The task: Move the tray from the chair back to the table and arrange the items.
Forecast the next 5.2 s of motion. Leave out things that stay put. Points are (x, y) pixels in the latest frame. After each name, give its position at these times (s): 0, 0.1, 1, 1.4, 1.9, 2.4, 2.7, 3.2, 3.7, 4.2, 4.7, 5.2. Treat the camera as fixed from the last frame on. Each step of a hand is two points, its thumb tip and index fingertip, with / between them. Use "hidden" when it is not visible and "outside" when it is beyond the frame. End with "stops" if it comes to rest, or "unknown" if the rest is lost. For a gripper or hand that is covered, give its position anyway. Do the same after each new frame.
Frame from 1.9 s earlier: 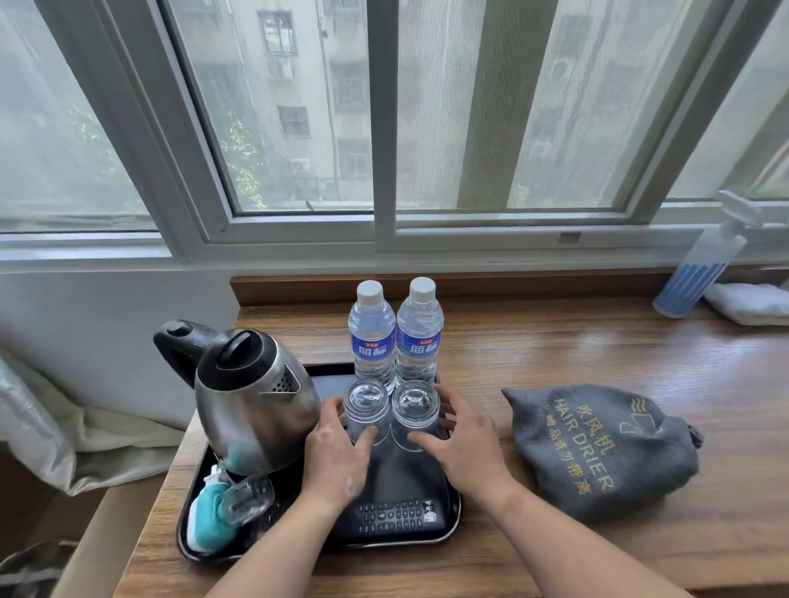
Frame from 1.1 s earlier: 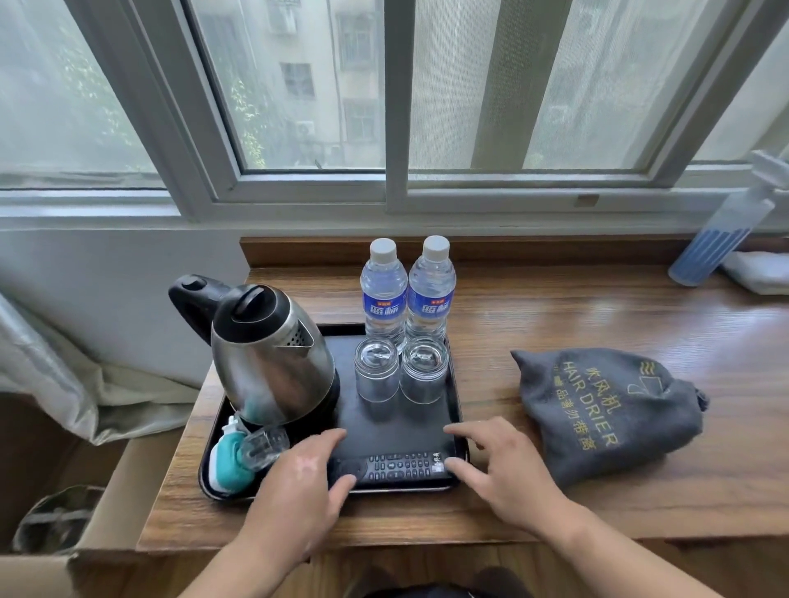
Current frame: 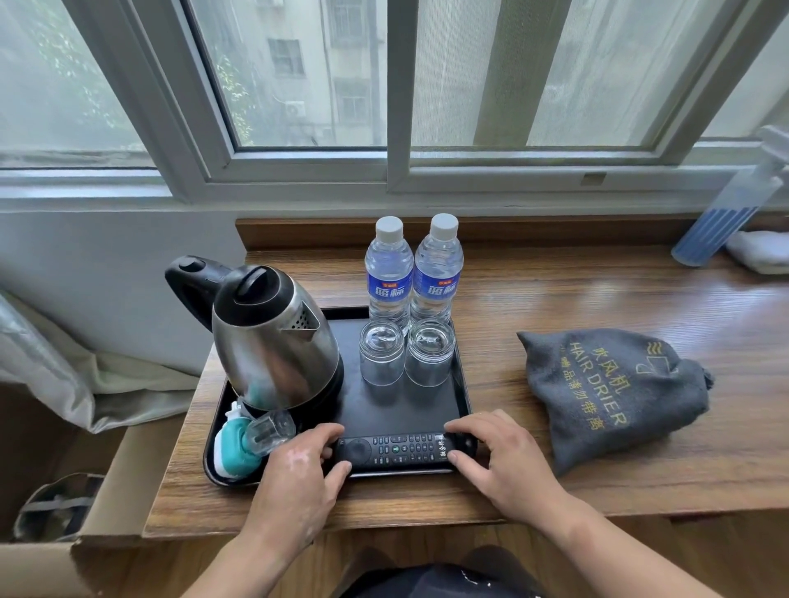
teal and white plug-in mosquito repeller: (248, 441) (248, 441) (245, 441) (256, 446) (381, 416) (409, 388) (422, 387) stops
stainless steel electric kettle: (271, 338) (271, 338) (271, 338) (271, 338) (271, 338) (271, 338) (271, 338) (271, 338) (271, 338) (271, 338) (275, 341) (292, 333)
left hand: (349, 467)/(345, 428) (349, 467)/(345, 429) (254, 481)/(232, 417) (259, 483)/(238, 427) (408, 436)/(372, 386) (441, 386)/(395, 364) (406, 400)/(402, 374) (382, 397)/(390, 381) (388, 403)/(393, 387) (312, 419)/(299, 407) (314, 415)/(224, 351) (301, 417)/(239, 338)
right hand: (451, 454)/(445, 430) (451, 456)/(445, 428) (281, 452)/(279, 415) (300, 456)/(295, 419) (420, 439)/(423, 391) (424, 407)/(424, 370) (442, 405)/(436, 365) (438, 406)/(439, 366) (447, 409)/(446, 367) (456, 404)/(468, 362) (469, 409)/(481, 367) (469, 423)/(477, 378)

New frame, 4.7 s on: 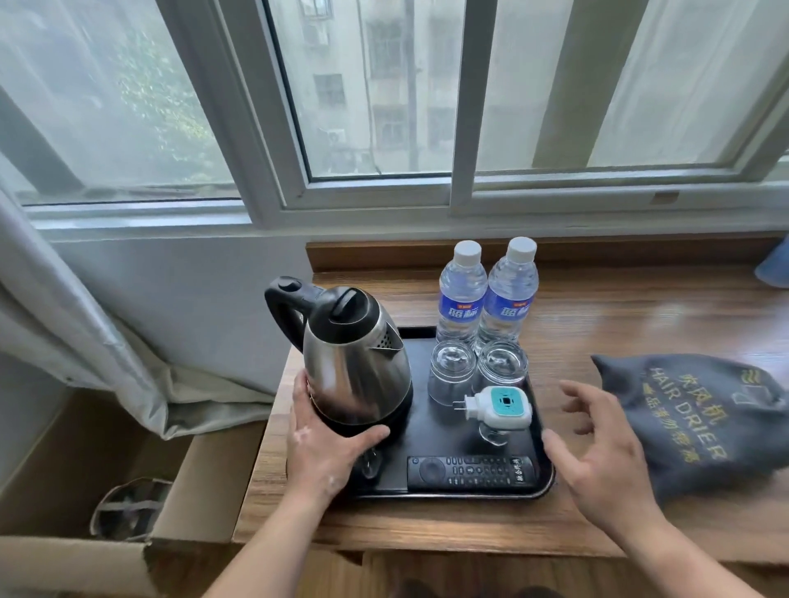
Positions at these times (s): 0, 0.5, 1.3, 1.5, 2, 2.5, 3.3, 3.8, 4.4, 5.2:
stainless steel electric kettle: (354, 359) (364, 351) (364, 349) (365, 349) (360, 355) (363, 355) (356, 272) stops
black serving tray: (418, 414) (418, 414) (418, 414) (418, 414) (418, 414) (418, 414) (420, 419) (417, 423) (410, 393) (397, 334)
left hand: (390, 432)/(306, 367) (373, 433)/(316, 355) (383, 427)/(316, 365) (372, 431)/(322, 372) (339, 431)/(317, 388) (351, 433)/(327, 379) (351, 494)/(299, 422) (341, 511)/(304, 434) (345, 479)/(303, 401) (339, 397)/(307, 338)
right hand: (548, 434)/(561, 391) (545, 449)/(551, 402) (542, 451)/(549, 401) (543, 453)/(550, 402) (543, 453)/(550, 399) (545, 454)/(545, 404) (546, 458)/(536, 417) (522, 502)/(544, 430) (511, 468)/(530, 403) (483, 389)/(503, 340)

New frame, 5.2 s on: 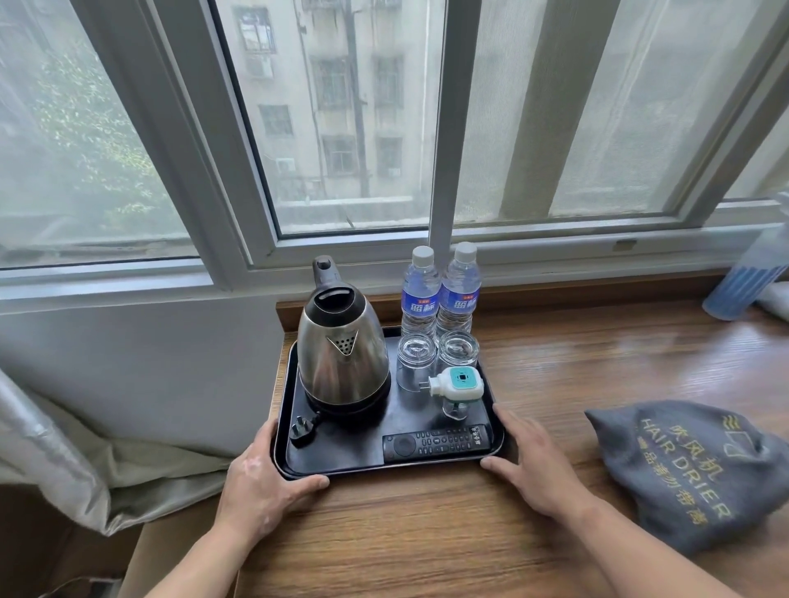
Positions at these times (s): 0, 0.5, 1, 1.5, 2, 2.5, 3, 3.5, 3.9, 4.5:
gray hair dryer bag: (695, 467) (695, 467) (695, 467) (695, 467) (687, 473) (637, 456) (601, 434) (545, 399) (521, 368) (525, 374)
left hand: (331, 486)/(288, 417) (328, 470)/(285, 405) (327, 471)/(287, 403) (430, 433)/(378, 358) (723, 534)/(647, 410) (703, 514)/(605, 407) (640, 506)/(593, 410) (605, 459)/(546, 390) (567, 409)/(522, 355) (559, 434)/(514, 367)
right hand: (482, 455)/(496, 398) (475, 445)/(490, 389) (474, 443)/(489, 389) (517, 450)/(540, 384) (786, 459)/(777, 410) (714, 475)/(699, 398) (699, 519)/(665, 403) (605, 448)/(580, 361) (579, 405)/(549, 326) (596, 433)/(575, 348)

